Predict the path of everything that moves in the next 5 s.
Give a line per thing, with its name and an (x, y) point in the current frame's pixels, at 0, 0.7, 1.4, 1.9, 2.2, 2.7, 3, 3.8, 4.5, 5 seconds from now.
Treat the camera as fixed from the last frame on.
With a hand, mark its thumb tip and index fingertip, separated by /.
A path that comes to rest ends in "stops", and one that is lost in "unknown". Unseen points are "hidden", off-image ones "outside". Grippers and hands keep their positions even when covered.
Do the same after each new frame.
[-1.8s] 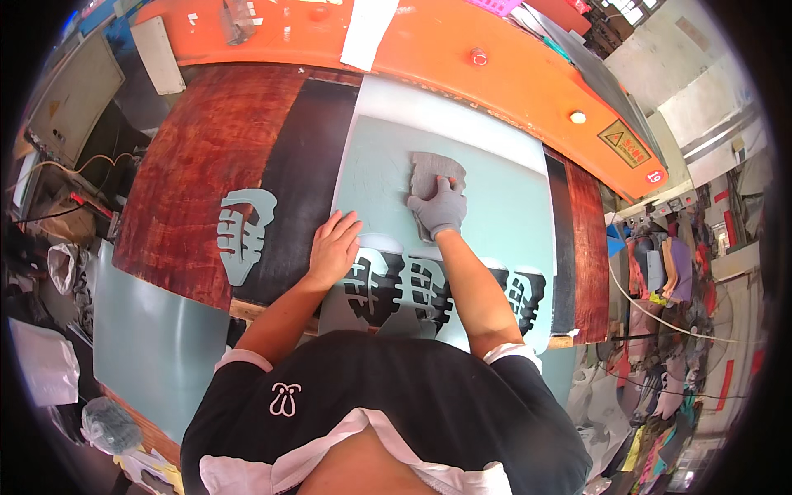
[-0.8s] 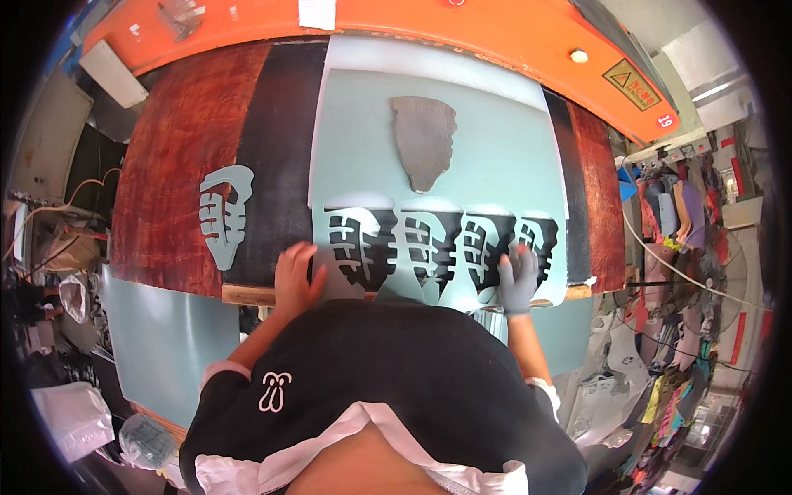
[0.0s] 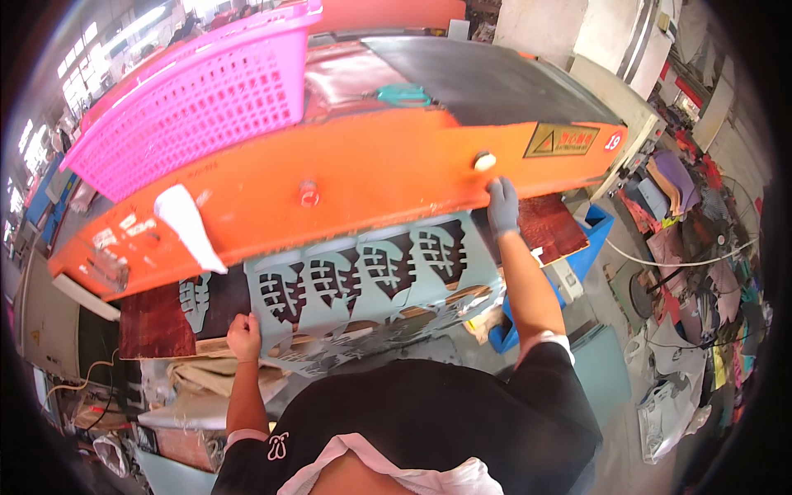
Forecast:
grey metal cutting die: (348, 239) (348, 239) (348, 239) (359, 292) (364, 304) (414, 292) (409, 302) (413, 300) (391, 316) (391, 316)
teal sheet with cut-out holes: (365, 266) (370, 303) (377, 345) (389, 417) (393, 435) (398, 425) (401, 424) (399, 425) (406, 426) (410, 447)
red and black sliding press table: (346, 272) (346, 291) (323, 336) (319, 380) (339, 384) (339, 384) (339, 384) (339, 384) (366, 396) (384, 427)
left hand: (250, 315)/(249, 328) (249, 310)/(246, 319) (275, 404)/(273, 412) (305, 475)/(301, 481) (343, 439)/(332, 427) (345, 431)/(333, 415) (342, 431)/(332, 417) (344, 430)/(333, 415) (335, 422)/(327, 410) (357, 472)/(346, 473)
right hand: (494, 180)/(487, 187) (486, 257)/(491, 261) (527, 335)/(533, 327) (351, 377)/(372, 340) (339, 404)/(363, 367) (404, 383)/(422, 351) (396, 392)/(418, 354) (398, 388)/(418, 348) (501, 438)/(510, 433) (515, 416)/(514, 408)

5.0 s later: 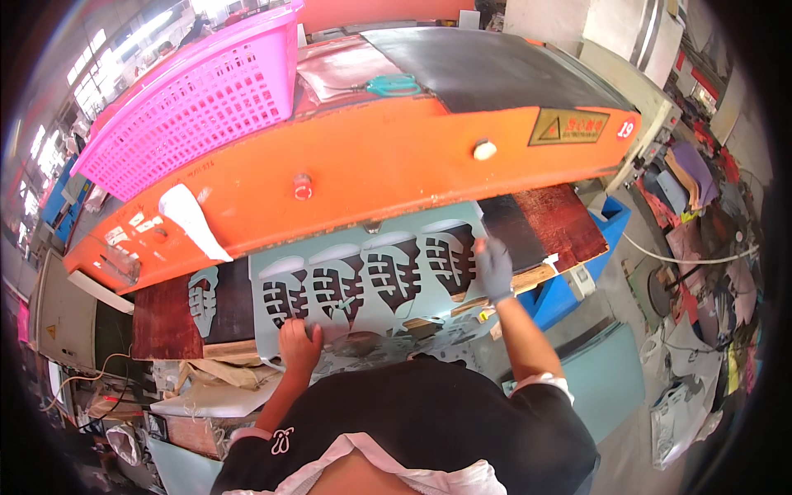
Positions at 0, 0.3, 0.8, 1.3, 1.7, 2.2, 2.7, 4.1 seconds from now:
grey metal cutting die: (371, 226) (371, 226) (371, 226) (371, 226) (371, 226) (406, 275) (447, 273) (462, 290)
teal sheet with cut-out holes: (369, 275) (382, 302) (385, 301) (383, 307) (392, 370) (406, 416) stops
red and black sliding press table: (353, 272) (363, 293) (367, 287) (372, 295) (365, 344) (364, 394) (370, 398) (387, 408)
left hand: (315, 327)/(304, 322) (310, 316)/(303, 319) (304, 309)/(299, 311) (316, 343)/(309, 348) (343, 436)/(338, 441) (366, 485)/(360, 489) (366, 491)/outside (363, 493)/outside
right hand: (479, 248)/(479, 246) (507, 217)/(498, 224) (499, 251)/(503, 254) (515, 281)/(518, 285) (547, 348)/(554, 333) (387, 374)/(416, 334) (445, 357)/(460, 321) (553, 408)/(561, 400)

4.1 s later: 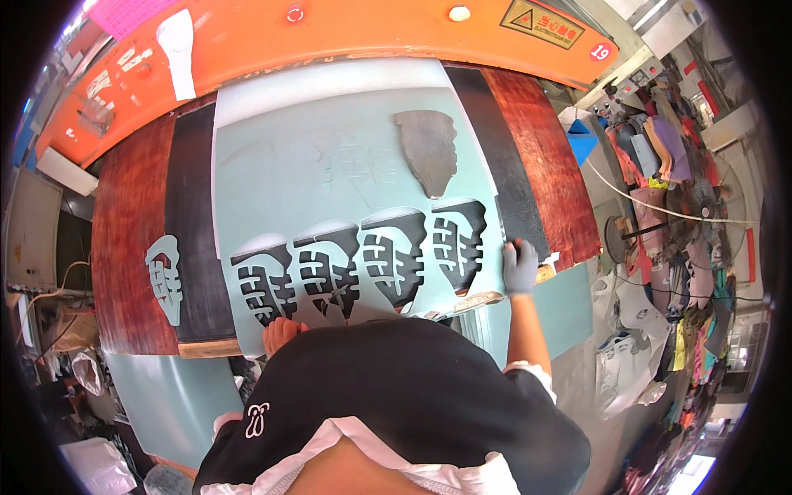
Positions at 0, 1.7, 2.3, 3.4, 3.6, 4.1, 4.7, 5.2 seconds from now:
grey metal cutting die: (427, 150) (427, 150) (427, 150) (538, 251) (543, 278) (542, 302) stops
teal sheet with cut-out holes: (356, 223) (382, 288) (387, 336) (404, 377) (400, 392) (395, 357) (376, 373) (386, 379)
red and black sliding press table: (334, 198) (336, 219) (340, 251) (319, 247) stops
left hand: (300, 328)/(294, 330) (275, 298)/(269, 304) (341, 398)/(336, 403) (364, 432)/(361, 437) (347, 434)/(338, 435) (304, 395)/(295, 388) (294, 385)/(306, 371) (292, 386)/(307, 372)
right hand: (508, 245)/(517, 242) (478, 251)/(481, 250) (514, 334)/(523, 327) (532, 310)/(553, 287) (532, 323)/(552, 306) (522, 329)/(520, 325) (375, 381)/(366, 364) (325, 393)/(311, 371)

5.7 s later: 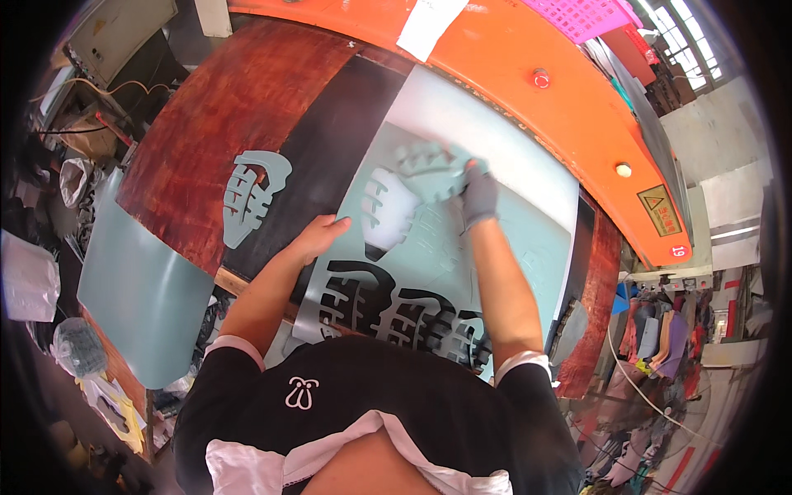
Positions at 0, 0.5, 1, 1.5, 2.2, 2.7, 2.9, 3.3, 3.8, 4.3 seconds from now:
teal sheet with cut-out holes: (433, 278) (428, 278) (435, 291) (447, 290) (443, 287) (447, 294) (448, 291) (443, 284) (443, 285) (446, 296)
bunch of teal cut-out pieces: (433, 171) (533, 103) (441, 228) (439, 230) (574, 146) (491, 249) (491, 246) (491, 256) (566, 186) (525, 269)
left hand: (349, 218)/(353, 226) (348, 220)/(353, 226) (369, 285)/(366, 266) (412, 261)/(423, 257) (404, 256)/(418, 264) (389, 266)/(395, 266) (426, 305)/(428, 296) (455, 280)/(463, 282) (452, 283)/(461, 288) (437, 296)/(439, 297)
right hand: (464, 165)/(459, 169) (562, 95)/(550, 94) (439, 256)/(437, 246) (425, 268)/(432, 250) (597, 146)/(583, 149) (480, 283)/(483, 275) (483, 276)/(485, 269) (478, 296)/(485, 274) (606, 189)/(593, 193) (526, 305)/(525, 298)

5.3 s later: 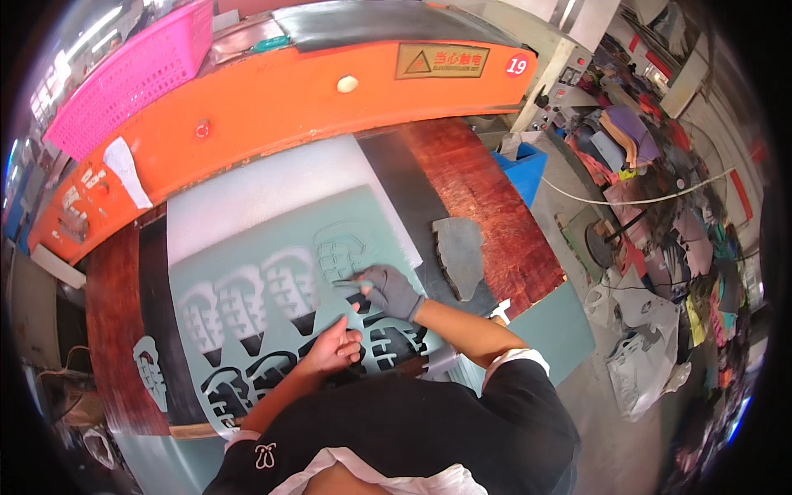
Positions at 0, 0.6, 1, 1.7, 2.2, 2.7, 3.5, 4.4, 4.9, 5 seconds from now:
teal sheet with cut-out holes: (309, 332) (309, 331) (297, 338) (267, 333) (267, 333) (289, 334) (347, 346) outside outside outside
bunch of teal cut-out pieces: (339, 257) (366, 191) (416, 71) (153, 239) (153, 365) (110, 289) stops
left hand: (337, 316)/(357, 312) (332, 310)/(317, 282) (339, 309)/(325, 280) (211, 401)/(200, 392) (209, 407)/(204, 404) (200, 360)/(200, 352) (190, 290)/(195, 299) (476, 452)/(470, 450) outside outside
right hand: (361, 299)/(357, 283) (387, 152)/(385, 161) (418, 52)/(422, 59) (106, 253)/(117, 251) (179, 405)/(164, 390) (410, 278)/(432, 271) (438, 349)/(437, 336) outside outside unknown

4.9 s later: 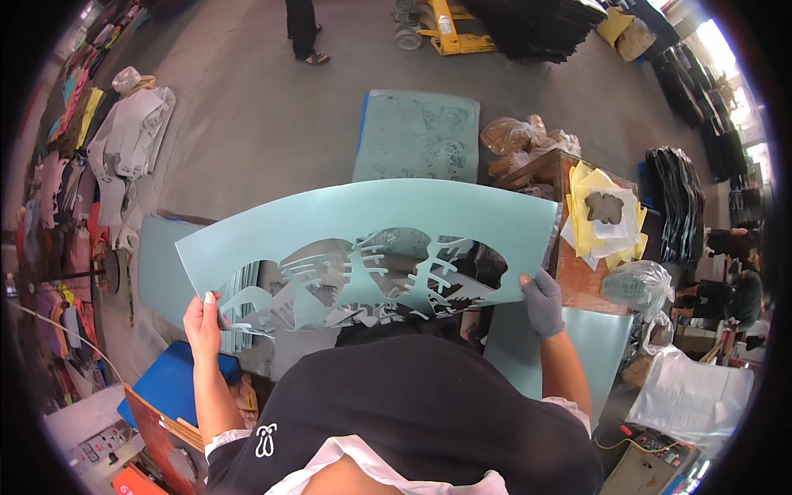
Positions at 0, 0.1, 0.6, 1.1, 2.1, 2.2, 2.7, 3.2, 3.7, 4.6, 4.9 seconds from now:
teal sheet with cut-out holes: (365, 260) (389, 231) (428, 138) (508, 245) (508, 245) (508, 245) (508, 245) (508, 245) (508, 245) hidden hidden
uncut teal sheet: (569, 359) (569, 359) (569, 359) (569, 359) (569, 359) (569, 359) (569, 359) (567, 418) (571, 414) outside outside
red and black sliding press table: (167, 452) (167, 452) hidden hidden outside outside outside hidden hidden hidden hidden
left hand: (207, 292)/(218, 298) (220, 249)/(229, 258) (362, 81)/(345, 67) (317, 320)/(307, 313) outside outside (537, 433)/(546, 424) (588, 381)/(594, 366) (587, 392)/(590, 376) (594, 450)/(594, 448) outside
right hand: (522, 277)/(518, 267) (537, 259)/(532, 250) (512, 124)/(526, 118) (473, 299)/(479, 297) outside outside outside (540, 482)/(536, 488) (548, 482)/(546, 486) outside outside

